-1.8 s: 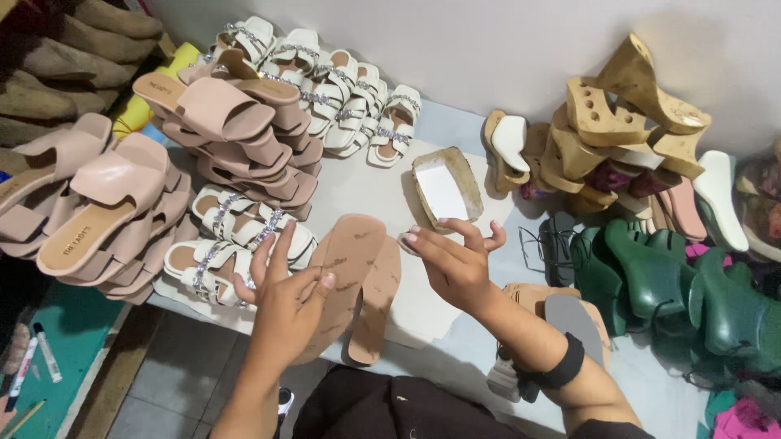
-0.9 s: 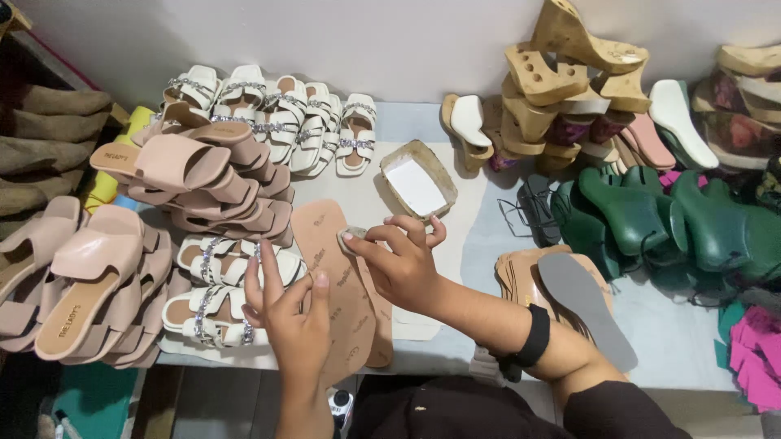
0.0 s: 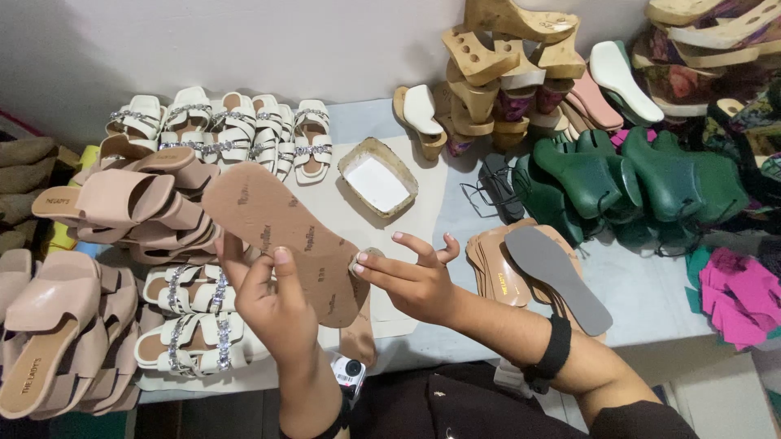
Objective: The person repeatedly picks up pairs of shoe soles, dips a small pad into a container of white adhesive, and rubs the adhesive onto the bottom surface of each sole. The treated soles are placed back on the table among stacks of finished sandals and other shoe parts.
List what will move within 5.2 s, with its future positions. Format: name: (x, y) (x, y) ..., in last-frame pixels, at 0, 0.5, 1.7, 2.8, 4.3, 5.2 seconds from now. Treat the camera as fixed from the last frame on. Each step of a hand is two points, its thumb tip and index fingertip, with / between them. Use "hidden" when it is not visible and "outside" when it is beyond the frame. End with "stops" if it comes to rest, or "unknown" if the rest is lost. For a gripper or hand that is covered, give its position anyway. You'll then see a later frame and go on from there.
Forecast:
small adhesive pad: (361, 262) (362, 257) (265, 287) (329, 271) (336, 286) (406, 309)
tan printed insole: (287, 241) (245, 236) (248, 350) (278, 275) (295, 287) (287, 287)
left hand: (285, 250)/(299, 251) (238, 250)/(265, 246) (269, 326)/(272, 322) (274, 314)/(271, 315) (311, 333)/(284, 302) (295, 343)/(295, 320)
right hand: (375, 266)/(356, 269) (374, 258)/(358, 258) (296, 332)/(258, 297) (317, 330)/(323, 273) (324, 332)/(330, 286) (398, 330)/(398, 309)

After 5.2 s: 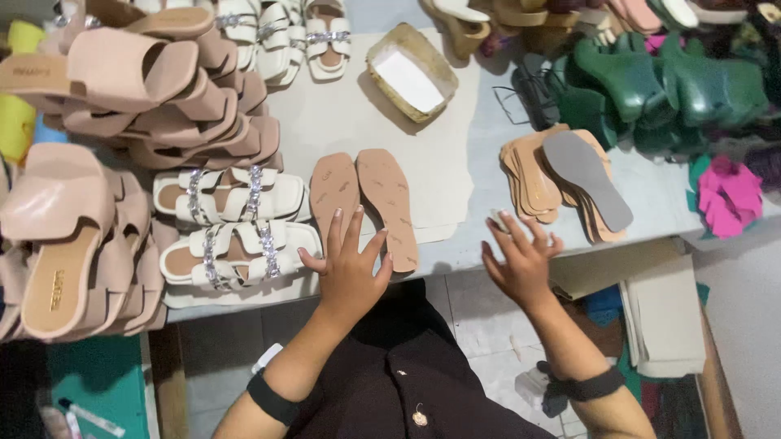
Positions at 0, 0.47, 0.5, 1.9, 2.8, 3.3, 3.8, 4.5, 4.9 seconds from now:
small adhesive pad: (499, 223) (751, 309) (752, 306) (653, 233) (557, 175) (481, 94) (443, 88) (442, 94) (443, 94)
tan insole with gray face: (587, 179) (587, 179) (587, 179) (570, 198) (492, 231) (426, 171) (420, 175) (429, 161) (389, 152)
left hand: (389, 260)/(386, 237) (455, 274)/(457, 248) (462, 273)/(464, 247) (584, 223)/(561, 219) (501, 262)/(492, 273) (420, 190)/(410, 190) (407, 188)/(401, 194) (422, 175)/(412, 181) (392, 175)/(386, 181)
right hand: (486, 245)/(492, 223) (699, 313)/(722, 304) (705, 311)/(729, 303) (640, 236)/(656, 241) (557, 183)/(555, 166) (483, 102)/(477, 94) (452, 91)/(442, 86) (449, 91)/(439, 96) (449, 96)/(442, 99)

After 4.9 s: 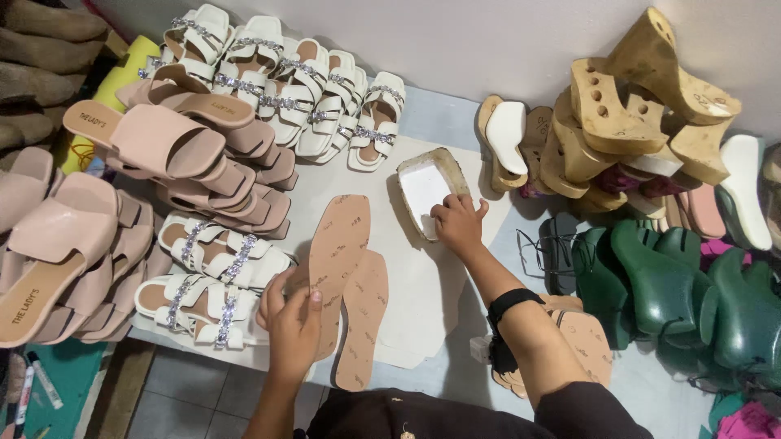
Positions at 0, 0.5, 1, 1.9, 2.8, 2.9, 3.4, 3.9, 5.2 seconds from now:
small adhesive pad: (437, 215) (464, 186) (428, 303) (403, 293) (442, 283) (452, 290) (392, 291) (410, 279) (439, 210)
tan insole with gray face: (333, 271) (325, 273) (367, 337) (355, 348) (354, 337) (354, 330) (352, 338) (294, 327) (313, 272)
left hand: (320, 297)/(319, 296) (301, 304)/(300, 302) (324, 375)/(325, 370) (306, 390)/(308, 392) (290, 379)/(290, 373) (293, 370)/(292, 367) (297, 379)/(297, 378) (243, 385)/(238, 377) (286, 304)/(287, 307)
right hand: (441, 218)/(435, 218) (465, 194)/(461, 180) (442, 316)/(424, 321) (434, 298)/(397, 299) (460, 290)/(439, 291) (458, 298)/(447, 302) (426, 295)/(394, 298) (432, 282)/(408, 283) (447, 215)/(438, 207)

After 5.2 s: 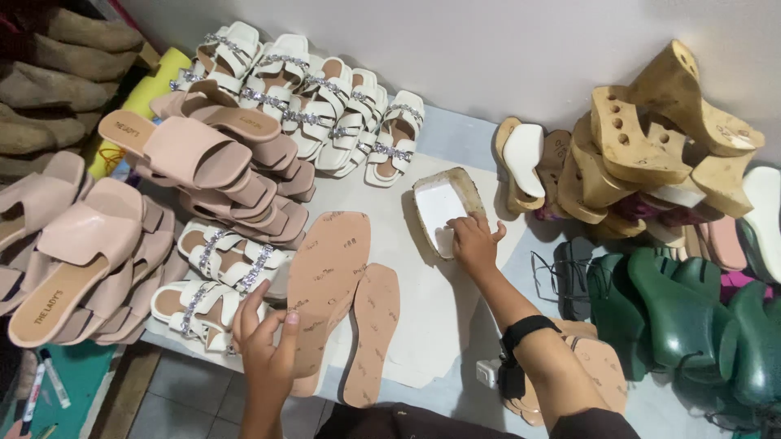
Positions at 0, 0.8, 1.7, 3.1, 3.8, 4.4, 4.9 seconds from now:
small adhesive pad: (451, 227) (451, 216) (426, 269) (385, 295) (359, 339) (367, 353) (339, 329)
tan insole with gray face: (323, 287) (322, 282) (357, 324) (342, 293) (318, 269) (252, 273) (306, 294)
left hand: (295, 319)/(296, 321) (305, 324)/(300, 327) (328, 381)/(319, 389) (339, 376)/(324, 380) (308, 355)/(313, 348) (258, 346)/(267, 343) (304, 359)/(304, 352)
right hand: (459, 232)/(451, 224) (457, 226)/(447, 215) (443, 291)/(422, 286) (404, 308)/(380, 308) (382, 342)/(353, 345) (401, 355)/(366, 354) (368, 332)/(340, 333)

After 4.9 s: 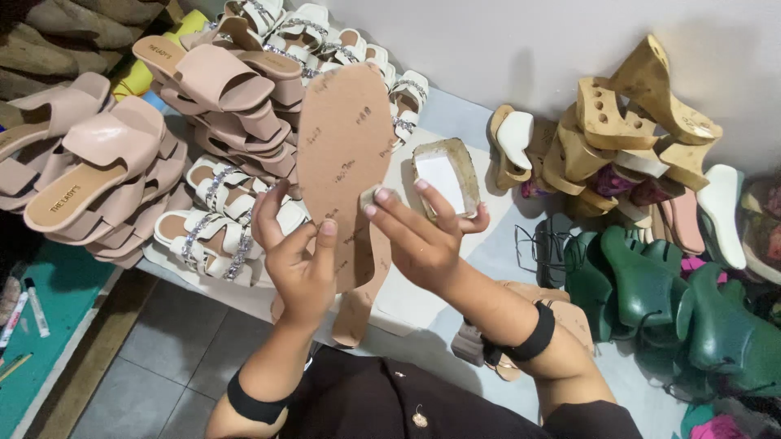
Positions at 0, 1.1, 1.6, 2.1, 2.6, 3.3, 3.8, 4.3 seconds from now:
small adhesive pad: (371, 200) (384, 204) (445, 163) (403, 216) (449, 186) (439, 191) (439, 188) (457, 199)
tan insole with gray face: (345, 171) (222, 148) (424, 200) (380, 251) (325, 257) (335, 248) (343, 252) (369, 249)
left hand: (338, 224)/(334, 226) (269, 212)/(284, 203) (368, 288)/(368, 267) (389, 264)/(374, 233) (331, 240)/(323, 226) (344, 223)/(333, 233) (353, 229)/(338, 241) (395, 234)/(377, 234)
right hand: (394, 208)/(372, 202) (369, 249)/(368, 205) (435, 195)/(442, 183) (394, 249)/(397, 226) (452, 195)/(453, 168) (448, 195)/(437, 190) (443, 196)/(437, 194) (465, 210)/(463, 198)

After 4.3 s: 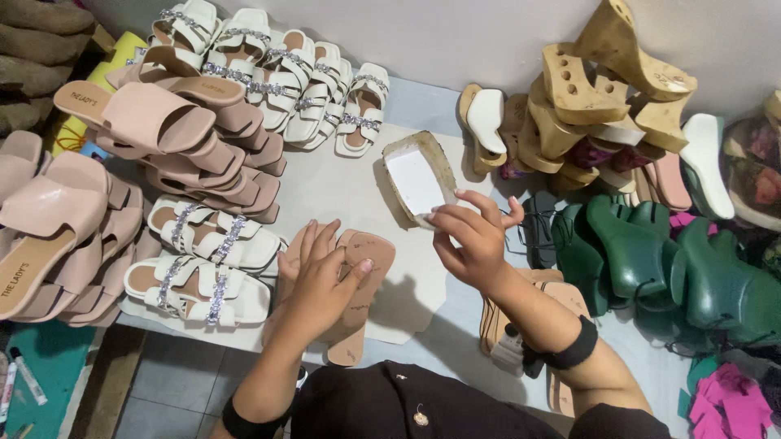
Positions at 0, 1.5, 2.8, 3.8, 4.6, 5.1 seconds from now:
small adhesive pad: (427, 221) (399, 279) (440, 202) (421, 194) (412, 192) (380, 245)
tan insole with gray face: (344, 287) (315, 340) (337, 304) (328, 259) (342, 275) (346, 292)
left hand: (368, 267)/(351, 267) (323, 321)/(315, 316) (332, 270)/(329, 272) (327, 249)/(325, 246) (335, 252)/(332, 249) (356, 293)/(338, 285)
right hand: (438, 230)/(432, 220) (408, 285)/(396, 286) (450, 209)/(439, 201) (425, 199)/(419, 196) (421, 204)/(414, 189) (389, 258)/(385, 240)

